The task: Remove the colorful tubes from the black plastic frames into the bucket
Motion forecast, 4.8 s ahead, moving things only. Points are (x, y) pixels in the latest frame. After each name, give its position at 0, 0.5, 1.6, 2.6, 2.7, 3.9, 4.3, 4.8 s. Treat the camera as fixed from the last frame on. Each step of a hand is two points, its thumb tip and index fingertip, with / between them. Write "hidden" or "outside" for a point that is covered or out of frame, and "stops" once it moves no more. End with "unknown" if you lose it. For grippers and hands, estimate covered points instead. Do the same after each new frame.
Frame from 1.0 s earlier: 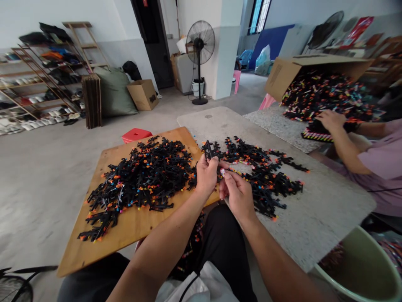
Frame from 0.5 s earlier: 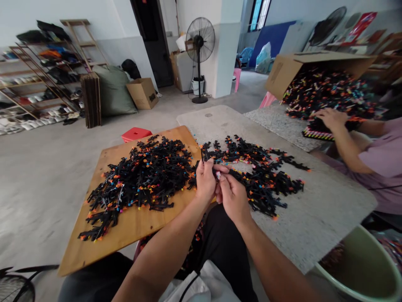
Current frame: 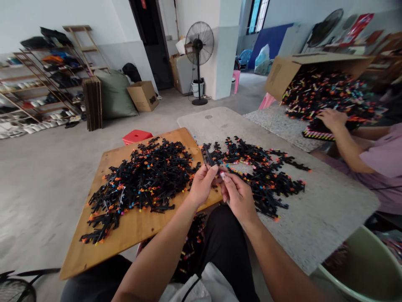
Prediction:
black plastic frame: (209, 159) (204, 170) hidden hidden hidden hidden hidden hidden
black plastic frame: hidden hidden hidden (228, 169) (229, 169) (226, 172) (224, 175) (189, 233)
small colorful tube: hidden hidden hidden (238, 166) (238, 167) (235, 174) (229, 180) (204, 236)
left hand: (217, 167)/(217, 171) (219, 180)/(217, 191) (222, 166)/(223, 166) (230, 173)/(230, 166) (230, 173)/(230, 166) (229, 181)/(228, 175) (226, 185)/(224, 179) (197, 233)/(193, 233)
right hand: (224, 178)/(217, 178) (227, 184)/(217, 182) (239, 166)/(241, 164) (240, 167)/(238, 167) (240, 167)/(238, 167) (238, 176)/(233, 174) (234, 182)/(228, 180) (245, 172)/(242, 175)

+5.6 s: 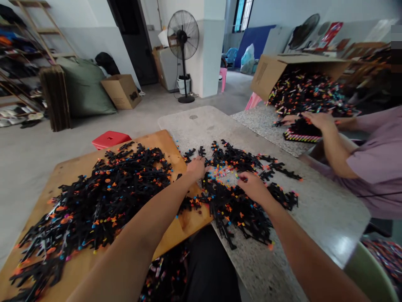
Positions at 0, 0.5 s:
black plastic frame: (205, 164) (202, 178)
small colorful tube: (242, 178) (215, 183)
left hand: (210, 167)/(207, 163) (195, 169)/(198, 171)
right hand: (239, 180)/(237, 179) (215, 186)/(214, 181)

